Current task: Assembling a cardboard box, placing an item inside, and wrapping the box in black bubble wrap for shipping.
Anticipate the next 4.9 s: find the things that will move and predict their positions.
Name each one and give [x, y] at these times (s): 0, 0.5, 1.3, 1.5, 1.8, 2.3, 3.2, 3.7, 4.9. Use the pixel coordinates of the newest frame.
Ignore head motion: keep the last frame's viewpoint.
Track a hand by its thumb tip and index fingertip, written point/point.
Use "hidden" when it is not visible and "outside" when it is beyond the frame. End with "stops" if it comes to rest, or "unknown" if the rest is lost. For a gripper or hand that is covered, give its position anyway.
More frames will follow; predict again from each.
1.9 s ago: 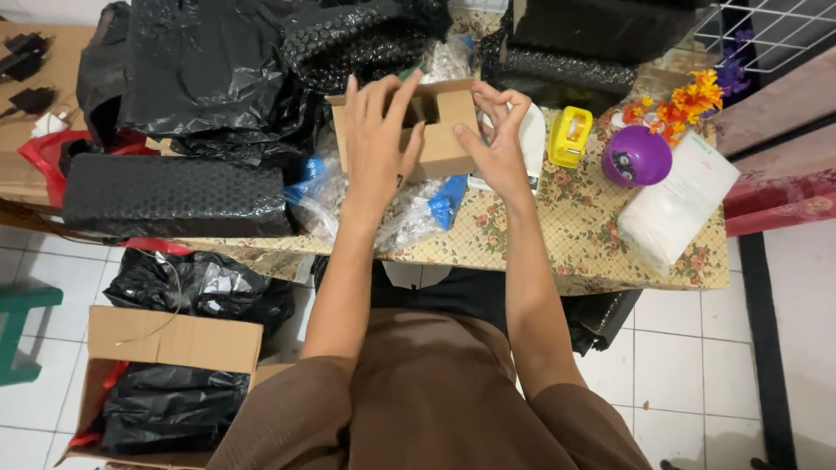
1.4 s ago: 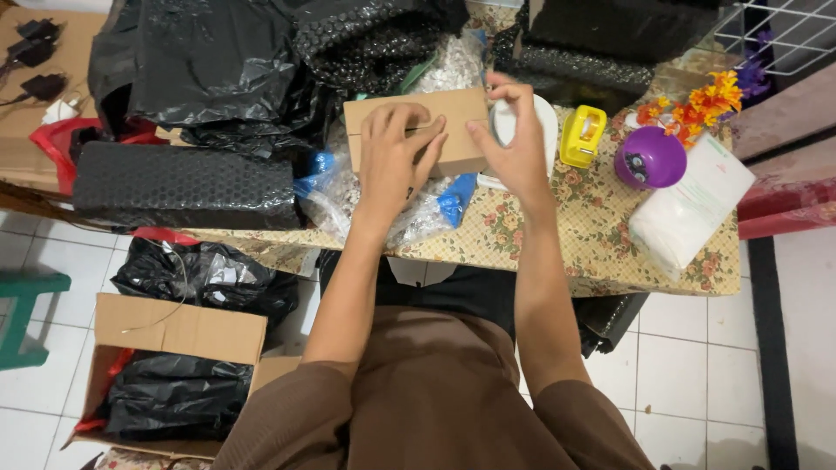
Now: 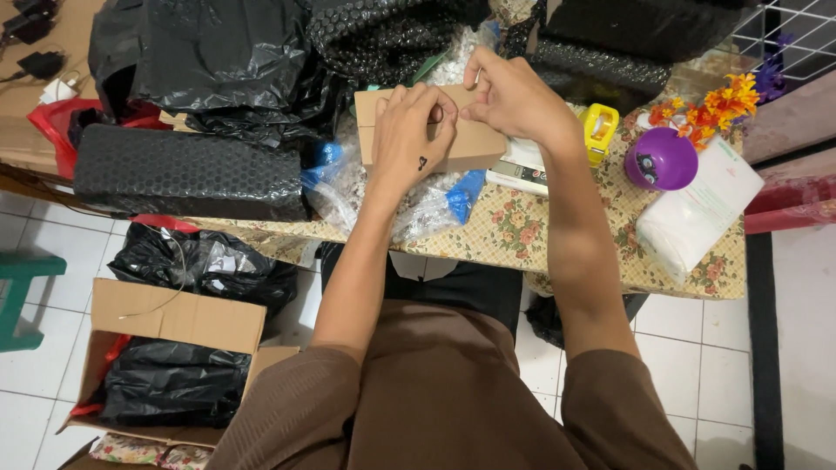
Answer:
piece of clear tape: hidden hidden hidden hidden hidden hidden [601, 158] [600, 158] [632, 143]
left hand: [451, 116]/[446, 121] [448, 119]/[448, 124] [434, 115]/[446, 104] [524, 176]/[541, 161] [574, 174]/[600, 136] [591, 131]/[606, 131] [606, 131]/[618, 120] [597, 131]/[616, 118] [625, 141]/[635, 143]
right hand: [462, 114]/[472, 89] [474, 112]/[475, 100] [589, 146]/[597, 153] [621, 171]/[628, 177] [620, 151]/[617, 144] [609, 144]/[605, 148] [601, 158]/[600, 158] [597, 164]/[619, 166] [643, 158]/[690, 154]

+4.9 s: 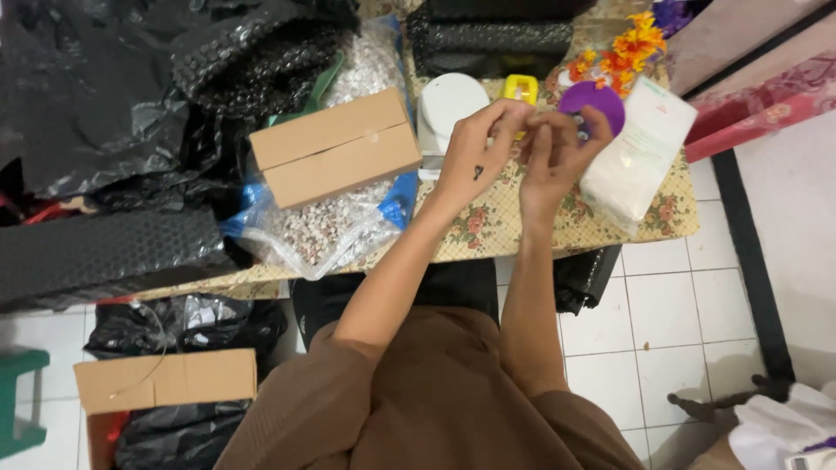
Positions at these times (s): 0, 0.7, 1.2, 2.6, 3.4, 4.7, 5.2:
small brown cardboard box: [336, 148] [336, 148] [328, 153] [327, 154] [323, 152] [307, 176] [307, 176]
piece of clear tape: [533, 114] [337, 157] [275, 151] [274, 159] [272, 162] [284, 166] hidden
left hand: [522, 115]/[535, 113] [329, 163]/[340, 159] [262, 170]/[240, 140] [273, 164]/[275, 174] [246, 158]/[277, 164] unknown
right hand: [551, 125]/[592, 111] [351, 152]/[350, 148] [311, 144]/[314, 150] [301, 138]/[288, 128] [304, 192]/[284, 164] [345, 68]/outside outside

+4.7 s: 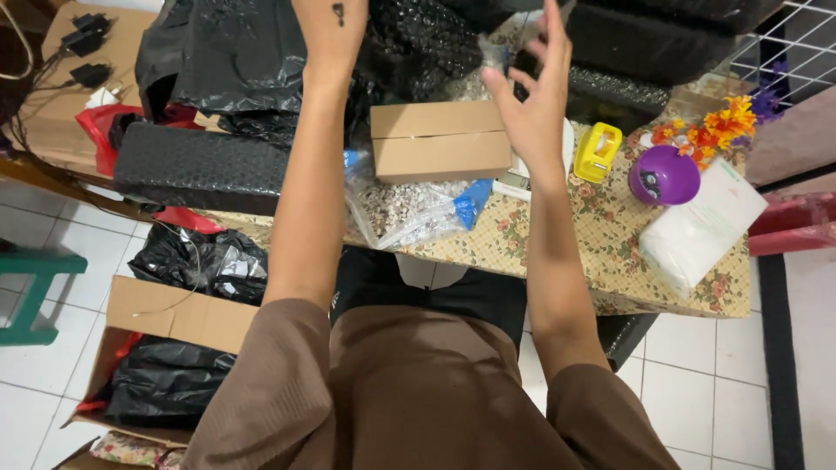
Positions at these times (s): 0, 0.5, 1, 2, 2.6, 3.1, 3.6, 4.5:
small brown cardboard box: [440, 140] [440, 140] [440, 140] [442, 125] [473, 122] [585, 102] [521, 121] [481, 119]
black bubble wrap sheet: hidden hidden [415, 75] [338, 40] [359, 48] [399, 61] [399, 61] [407, 63]
right hand: [492, 69]/[547, 10] outside [493, 20]/[505, 34] [458, 154]/[514, 132] [475, 120]/[492, 113] [606, 121]/[602, 99] [527, 120]/[538, 109] [536, 133]/[555, 114]

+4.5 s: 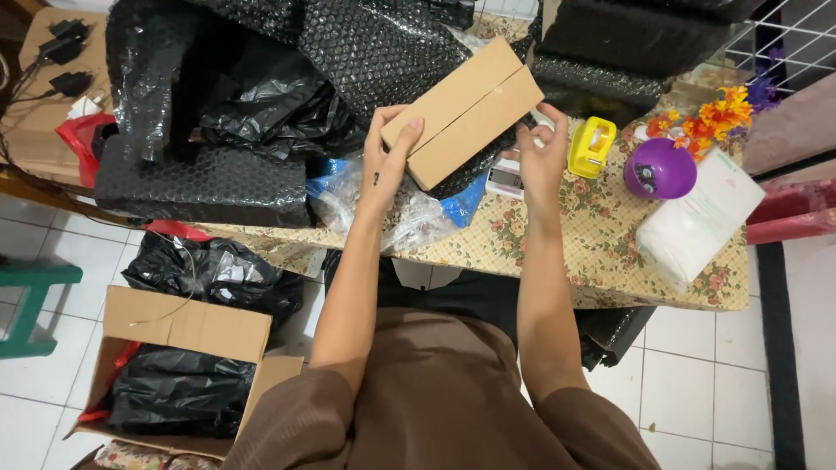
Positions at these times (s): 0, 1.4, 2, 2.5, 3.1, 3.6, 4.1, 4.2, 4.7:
small brown cardboard box: [464, 115] [470, 110] [455, 86] [459, 74] [462, 92] [461, 94] [458, 100] [461, 101] [439, 74]
black bubble wrap sheet: [385, 59] [384, 52] [381, 51] [454, 117] [458, 106] [413, 64] [407, 63] [408, 64] [460, 118]
left hand: [420, 119]/[411, 110] [452, 143]/[427, 102] [429, 129]/[400, 91] [426, 112]/[401, 70] [435, 124]/[416, 91] [433, 121]/[419, 89] [436, 120]/[427, 93] [436, 121]/[427, 94] [412, 102]/[391, 66]
right hand: [524, 126]/[542, 106] [482, 126]/[523, 118] [496, 116]/[517, 121] [524, 139]/[537, 158] [534, 133]/[543, 161] [511, 103]/[529, 87] [475, 112]/[457, 85] [475, 115]/[462, 98] [526, 153]/[510, 153]

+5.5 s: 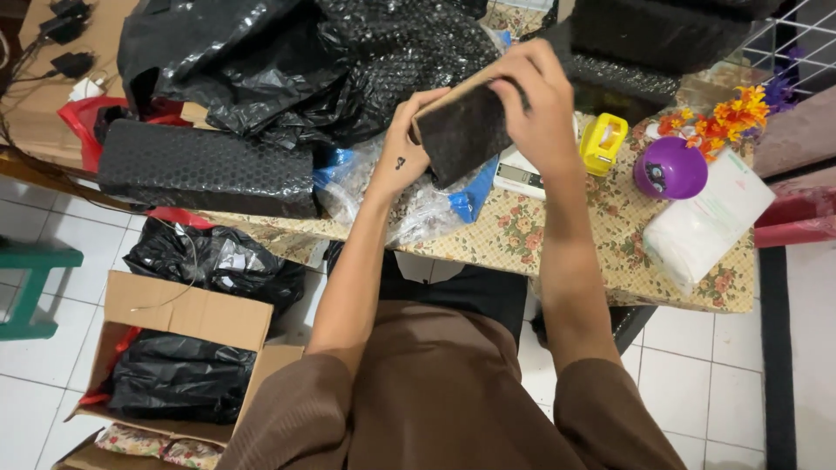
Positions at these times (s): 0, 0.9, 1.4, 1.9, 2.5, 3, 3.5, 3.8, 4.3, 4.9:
small brown cardboard box: [478, 115] [477, 115] [469, 111] [475, 116] [478, 106] [471, 98] [467, 94] [466, 93] [473, 83] [498, 104]
black bubble wrap sheet: [425, 63] [420, 60] [429, 53] [425, 61] [419, 62] [413, 54] [412, 57] [410, 54] [403, 46] [416, 65]
left hand: [451, 130]/[448, 95] [426, 90]/[447, 100] [433, 110]/[455, 103] [452, 197]/[454, 119] [433, 177]/[440, 105] [437, 152]/[427, 99] [419, 138]/[417, 92] [430, 120]/[417, 89] [427, 116]/[406, 83] [451, 127]/[429, 105]
right hand: [500, 75]/[494, 81] [465, 71]/[473, 75] [492, 79]/[501, 60] [523, 69]/[542, 70] [608, 80]/[584, 78] [628, 90]/[589, 90] [494, 82]/[513, 49] [501, 86]/[523, 47] [570, 99]/[588, 72] [562, 125]/[576, 123]

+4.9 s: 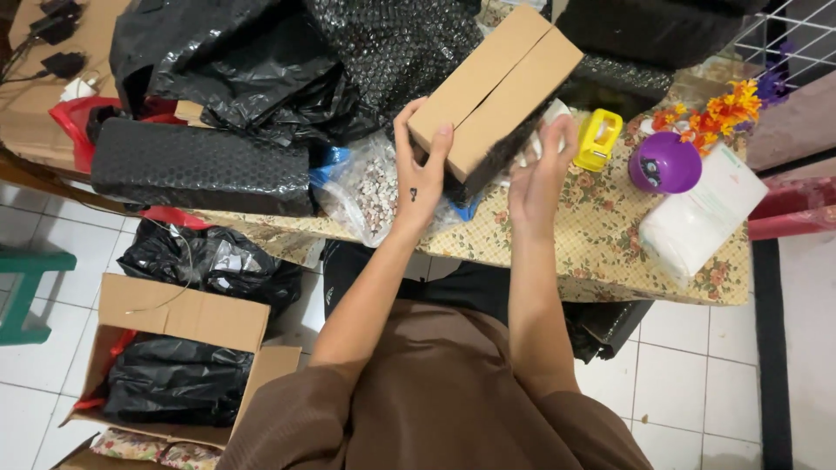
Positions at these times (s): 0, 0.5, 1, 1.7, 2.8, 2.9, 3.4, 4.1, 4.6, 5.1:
small brown cardboard box: [495, 97] [488, 91] [506, 97] [507, 87] [528, 86] [534, 85] [514, 94] [450, 94] [458, 92] [467, 95]
black bubble wrap sheet: [411, 59] [419, 59] [418, 59] [407, 57] [404, 63] [406, 62] [407, 58] [352, 35] [365, 48] [375, 44]
left hand: [448, 120]/[425, 98] [448, 126]/[422, 100] [467, 134]/[444, 109] [466, 140]/[449, 106] [423, 116]/[350, 107] [417, 105]/[345, 101] [405, 55]/[410, 55] [391, 62]/[396, 48] [391, 79]/[403, 99] [411, 80]/[396, 127]
right hand: [559, 117]/[572, 116] [599, 133]/[593, 120] [543, 122]/[565, 101] [513, 110]/[530, 95] [537, 98]/[527, 87] [548, 97]/[538, 79] [521, 110]/[512, 94] [445, 101]/[490, 90] [455, 94]/[506, 84] [462, 87]/[515, 87]

